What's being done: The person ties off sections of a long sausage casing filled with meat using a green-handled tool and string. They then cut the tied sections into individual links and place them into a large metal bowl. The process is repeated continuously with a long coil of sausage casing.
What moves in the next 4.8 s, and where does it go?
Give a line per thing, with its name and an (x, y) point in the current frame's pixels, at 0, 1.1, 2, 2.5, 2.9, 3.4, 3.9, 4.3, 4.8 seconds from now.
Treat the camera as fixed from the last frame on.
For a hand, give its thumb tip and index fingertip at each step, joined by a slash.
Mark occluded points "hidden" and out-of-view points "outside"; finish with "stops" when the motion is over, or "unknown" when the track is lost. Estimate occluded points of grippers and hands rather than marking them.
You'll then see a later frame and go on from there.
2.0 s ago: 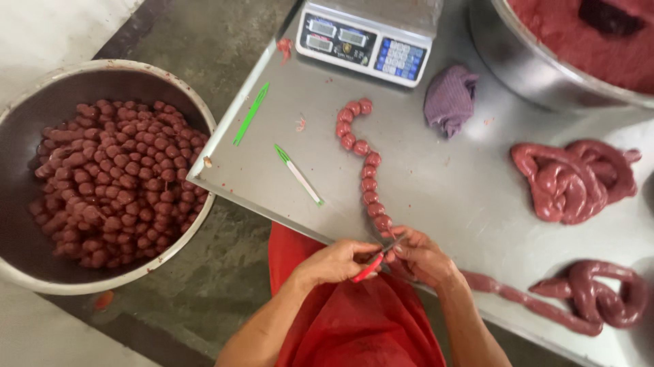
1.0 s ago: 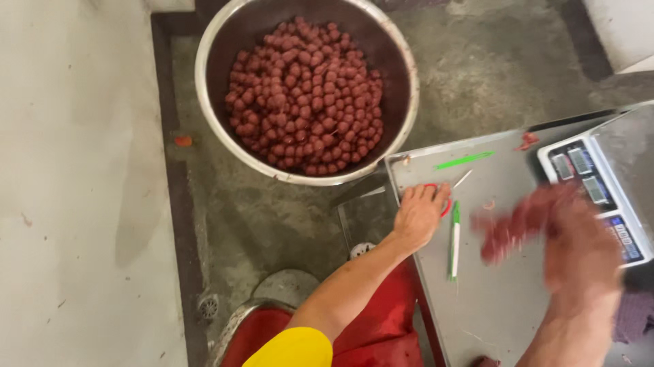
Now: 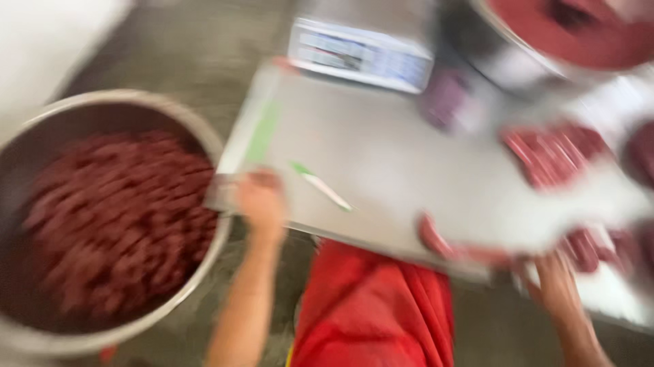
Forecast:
green needle tool wound with white string: (321, 187) (321, 187) (297, 159) (238, 175) (229, 182) (483, 310) (368, 226) (362, 264) (386, 250)
long filled sausage casing: (531, 260) (562, 343) (609, 344) (573, 349) (565, 351) (596, 353) (589, 349) (588, 341) (604, 355)
left hand: (249, 181)/(260, 176) (437, 224)/(439, 207) (392, 200)/(402, 180) (307, 209)/(315, 190) (296, 211)/(309, 196) (533, 329)/(530, 317) (378, 245)/(383, 231) (394, 273)/(394, 265) (433, 280)/(439, 278)
right hand: (520, 271)/(522, 251) (551, 350)/(555, 332) (449, 195)/(446, 189) (523, 253)/(508, 248) (542, 284)/(531, 279) (513, 236)/(514, 228) (433, 212)/(440, 205) (439, 231)/(455, 228) (454, 228)/(455, 230)

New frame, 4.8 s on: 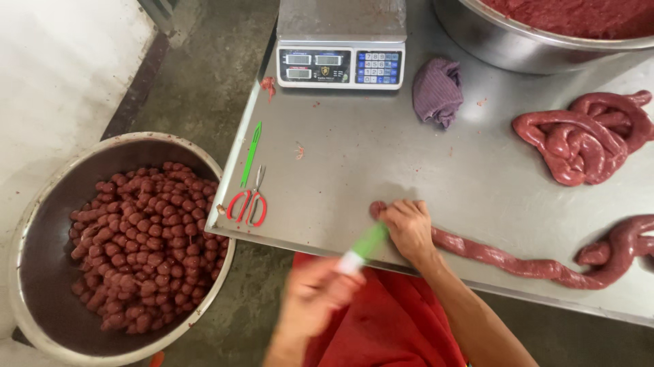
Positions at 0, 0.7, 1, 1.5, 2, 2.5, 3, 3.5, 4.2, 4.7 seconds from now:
green needle tool wound with white string: (355, 259) (317, 213) (525, 236) (362, 223) (490, 274) (357, 337) (225, 234) (448, 186) (372, 201) (339, 290)
long filled sausage casing: (536, 269) (535, 263) (536, 267) (536, 260) (534, 263) (533, 259) (540, 272) (523, 262) (520, 267) (518, 260)
left hand: (348, 279)/(356, 274) (312, 223)/(310, 217) (515, 244)/(511, 242) (358, 223)/(365, 210) (474, 278)/(485, 272) (386, 314)/(398, 313) (251, 254)/(269, 230) (439, 194)/(443, 182) (376, 215)/(375, 203) (362, 299)/(358, 287)
right hand: (382, 214)/(384, 216) (393, 234)/(402, 213) (388, 250)/(394, 222) (397, 242)/(394, 223) (385, 231)/(398, 218) (385, 221)/(398, 220) (389, 208)/(391, 205) (385, 245)/(382, 235) (388, 234)/(394, 221) (380, 235)/(390, 227)

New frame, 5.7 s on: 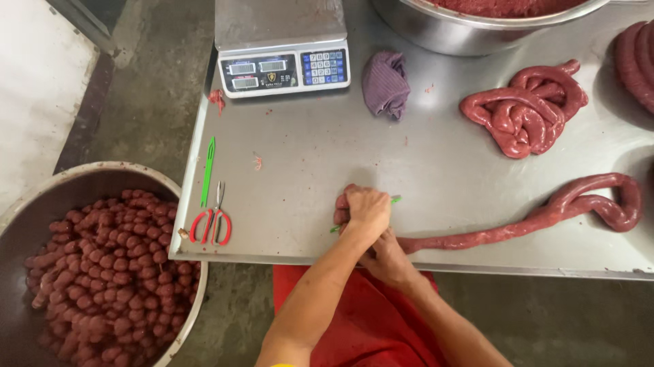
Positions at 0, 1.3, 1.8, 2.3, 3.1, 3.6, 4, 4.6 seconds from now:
green needle tool wound with white string: (368, 213) (329, 253) (337, 247) (405, 192) (364, 199) (372, 242) (294, 244) (368, 185)
long filled sausage casing: (490, 236) (490, 235) (500, 228) (487, 212) (483, 214) (486, 212) (496, 209) (473, 225)
left hand: (379, 211)/(375, 210) (330, 272)/(345, 255) (335, 259)/(338, 234) (391, 201)/(390, 198) (365, 208)/(367, 202) (374, 252)/(380, 252) (291, 248)/(290, 240) (351, 199)/(347, 190)
right hand: (358, 251)/(357, 229) (361, 228)/(366, 230) (381, 235)/(387, 215) (366, 242)/(365, 225) (357, 232)/(369, 224) (360, 228)/(364, 224) (382, 210)/(386, 204) (343, 238)/(348, 224)

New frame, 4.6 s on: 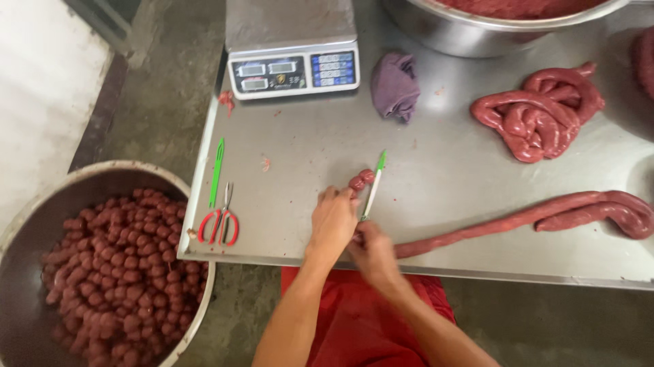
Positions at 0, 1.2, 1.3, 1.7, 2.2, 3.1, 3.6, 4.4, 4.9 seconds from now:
green needle tool wound with white string: (374, 188) (325, 183) (321, 183) (288, 308) outside (349, 217) (425, 258) (178, 265) (291, 209)
long filled sausage casing: (480, 228) (483, 221) (482, 223) (482, 223) (486, 229) (494, 234) (491, 235) (493, 239) (464, 239)
left hand: (357, 202)/(353, 193) (332, 194)/(335, 194) (330, 191)/(337, 188) (296, 329)/(323, 318) outside (329, 235)/(333, 220) (406, 265)/(406, 252) (193, 280)/(203, 285) (254, 198)/(250, 191)
right hand: (349, 241)/(354, 227) (354, 233)/(367, 218) (354, 233)/(366, 224) (354, 228)/(369, 217) (358, 229)/(363, 225) (382, 224)/(377, 220) (370, 219)/(362, 223) (364, 217)/(368, 217) (365, 219)/(368, 225)

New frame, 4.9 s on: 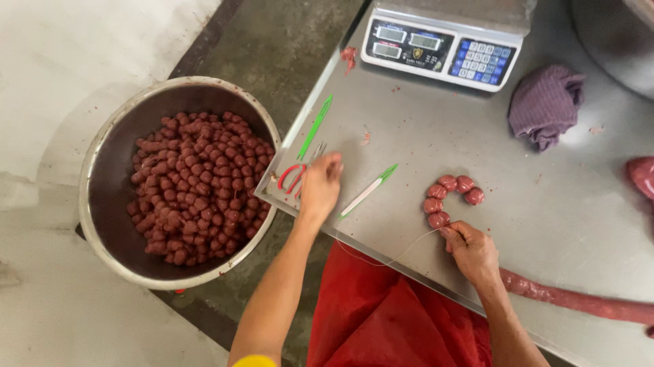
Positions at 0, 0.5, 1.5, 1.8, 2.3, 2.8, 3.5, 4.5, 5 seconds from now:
green needle tool wound with white string: (368, 191) (368, 191) (368, 191) (368, 191) (368, 191) (368, 191) (368, 191) (484, 255) (493, 271)
long filled sausage casing: (562, 298) (574, 292) (594, 295) (595, 295) (598, 293) (591, 287) (589, 303) (604, 302) (615, 306)
small pinkish scrap of string: (366, 137) (371, 137) (432, 202) (439, 205) (446, 200) (463, 215) (374, 118) stops
left hand: (339, 167)/(336, 158) (369, 138)/(362, 134) (425, 202)/(426, 200) (427, 205)/(428, 200) (429, 201)/(432, 195) (436, 217)/(441, 213) (364, 193)/(350, 182) (467, 258)/(476, 239) (487, 287)/(495, 264)
right hand: (445, 229)/(445, 236) (446, 230)/(446, 234) (447, 230)/(448, 237) (447, 230)/(448, 233) (449, 228)/(449, 233) (445, 227)/(445, 228) (445, 232)/(444, 238) (453, 239)/(452, 233) (459, 245)/(458, 241)

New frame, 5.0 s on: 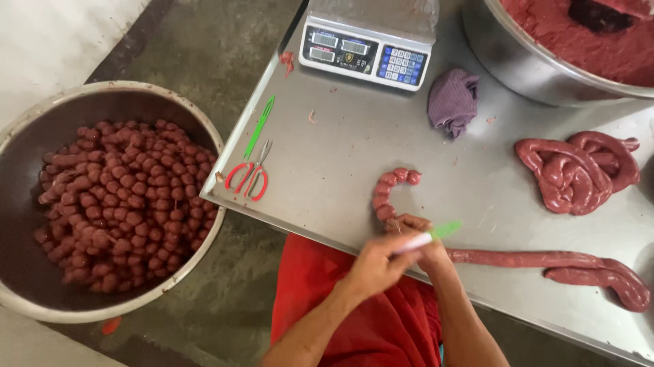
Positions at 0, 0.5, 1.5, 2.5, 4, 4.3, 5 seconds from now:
green needle tool wound with white string: (417, 241) (415, 288) (376, 229) (354, 245) (317, 175) stops
long filled sausage casing: (506, 258) (506, 259) (496, 252) (489, 253) (448, 271) (462, 256) (467, 245)
small pinkish scrap of string: (312, 116) (312, 116) (312, 116) (312, 116) (312, 134) (315, 124) (391, 189)
left hand: (414, 254)/(418, 234) (417, 292)/(418, 281) (368, 232)/(372, 226) (355, 256)/(359, 252) (309, 146)/(300, 135) (313, 129)/(312, 126) (374, 201)/(377, 197)
right hand: (393, 231)/(391, 228) (395, 227)/(389, 231) (408, 246)/(422, 215) (464, 273)/(477, 242) (488, 269)/(491, 264) (495, 275)/(498, 264) (381, 213)/(384, 206)

